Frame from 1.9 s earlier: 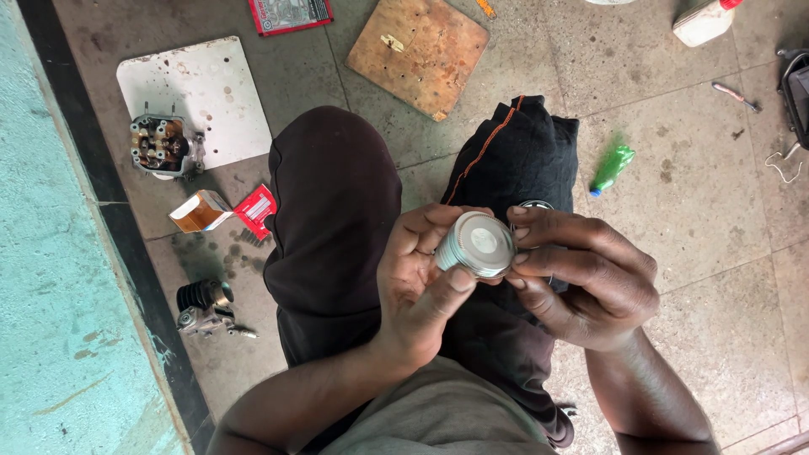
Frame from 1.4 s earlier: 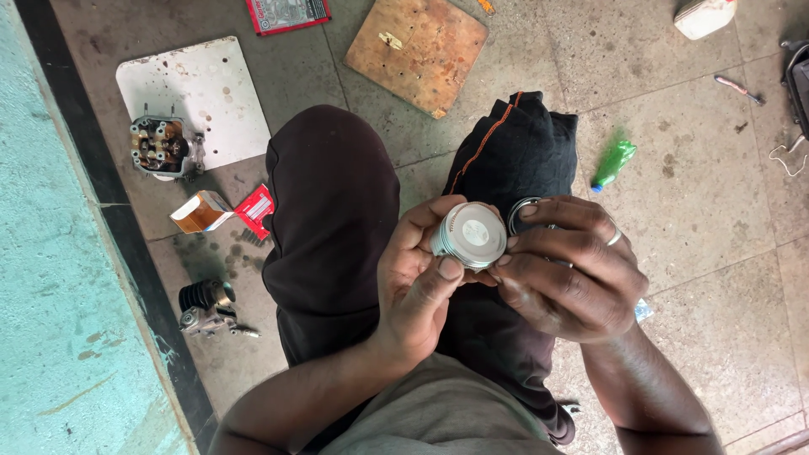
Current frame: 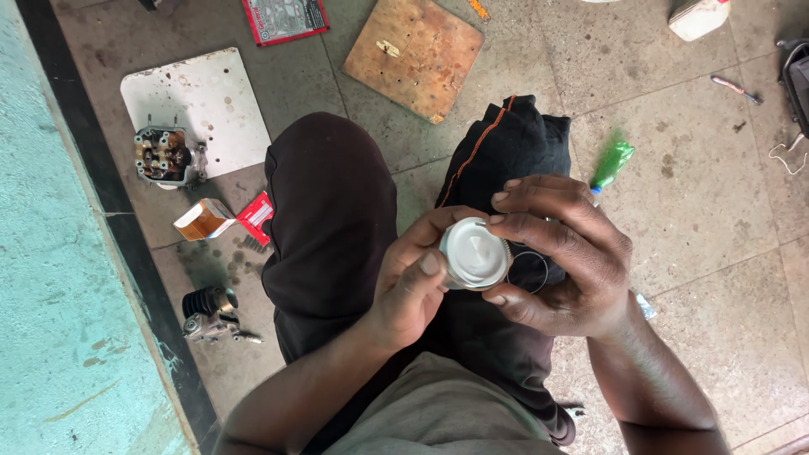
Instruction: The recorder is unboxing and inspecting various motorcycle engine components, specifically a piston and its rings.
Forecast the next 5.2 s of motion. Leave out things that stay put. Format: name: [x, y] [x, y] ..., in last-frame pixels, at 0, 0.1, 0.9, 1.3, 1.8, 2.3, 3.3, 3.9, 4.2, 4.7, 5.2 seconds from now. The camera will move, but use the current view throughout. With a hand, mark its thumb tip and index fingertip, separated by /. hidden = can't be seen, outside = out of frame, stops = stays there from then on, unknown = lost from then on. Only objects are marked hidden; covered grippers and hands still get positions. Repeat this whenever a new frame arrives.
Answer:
silver piston: [474, 253] [471, 253] [456, 250] [464, 245] [453, 227] [453, 227] [459, 230] [511, 229] [529, 259] [530, 269] [530, 274]
corrugated oil expander ring: [475, 255] [472, 255] [454, 254] [464, 251] [453, 232] [453, 232] hidden hidden hidden hidden hidden
left hand: [431, 261]/[476, 221] [426, 253]/[478, 222] [401, 223]/[480, 242] [407, 230]/[482, 225] [410, 248]/[465, 210] [409, 245]/[465, 211] [416, 248]/[465, 217] [508, 279]/[487, 193] [512, 304]/[503, 213] [504, 291]/[509, 246] [505, 296]/[507, 246]
right hand: [477, 296]/[497, 223] [478, 294]/[500, 227] [477, 297]/[500, 225] [466, 277]/[489, 215] [462, 269]/[494, 211] [460, 266]/[496, 213] [474, 262]/[489, 215] [519, 280]/[540, 188] [531, 297]/[551, 222] [524, 309]/[535, 228] [526, 314]/[536, 241]

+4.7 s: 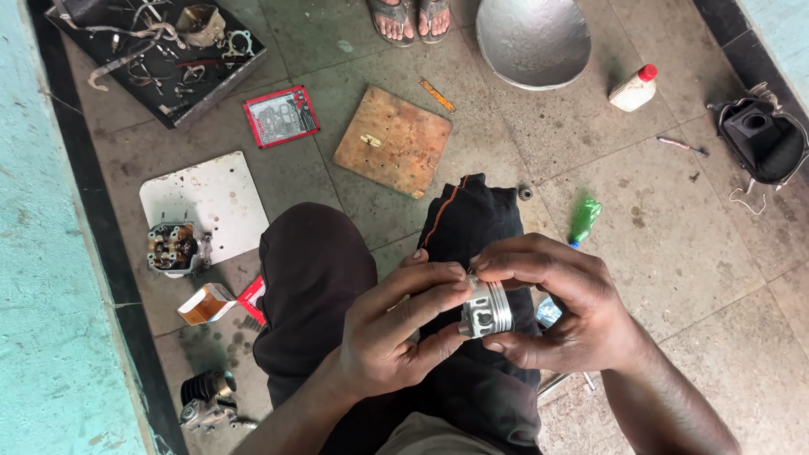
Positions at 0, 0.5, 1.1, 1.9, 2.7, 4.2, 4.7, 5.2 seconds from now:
left hand: [469, 331]/[462, 289] [471, 336]/[462, 289] [465, 328]/[469, 322] [465, 335]/[471, 327] [472, 341]/[475, 332] [469, 324]/[463, 301] [471, 335]/[454, 284] [471, 341]/[449, 276]
right hand: [486, 346]/[483, 271] [488, 351]/[486, 283] [491, 358]/[486, 276] [489, 349]/[490, 320] [492, 354]/[491, 294] [491, 343]/[490, 300] [495, 345]/[490, 297] [488, 341]/[484, 296]

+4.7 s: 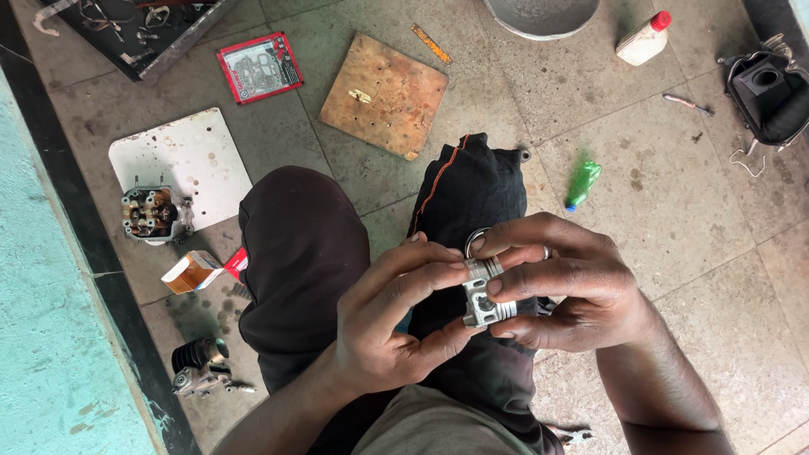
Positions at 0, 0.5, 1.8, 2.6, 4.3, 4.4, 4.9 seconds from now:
silver piston: [488, 293] [485, 290] [473, 276] [478, 282] [426, 241] [408, 238] [424, 246]
left hand: [475, 326]/[458, 273] [475, 332]/[452, 263] [473, 328]/[454, 243] [439, 296]/[469, 263] [430, 283]/[368, 241] [419, 280]/[357, 245] [430, 288]/[376, 255]
right hand: [501, 336]/[497, 286] [494, 332]/[491, 285] [490, 319]/[494, 235] [476, 330]/[480, 202] outside/[425, 450] outside/[437, 437] outside

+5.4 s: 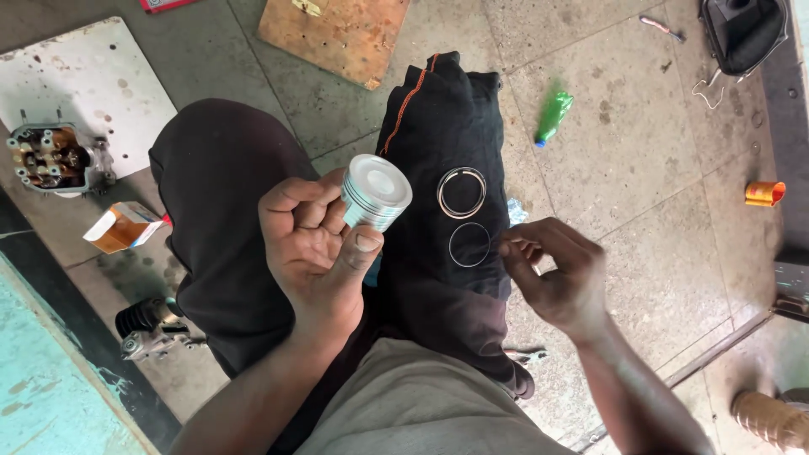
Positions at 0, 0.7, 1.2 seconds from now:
silver piston: [374, 193] [388, 208] [392, 218]
thin dark piston ring: [469, 245] [479, 236] [439, 227]
left hand: [376, 239]/[320, 197] [376, 256]/[335, 196] [384, 263]/[343, 206]
right hand: [505, 241]/[507, 240] [508, 254]/[520, 247] [448, 254]/[471, 247]

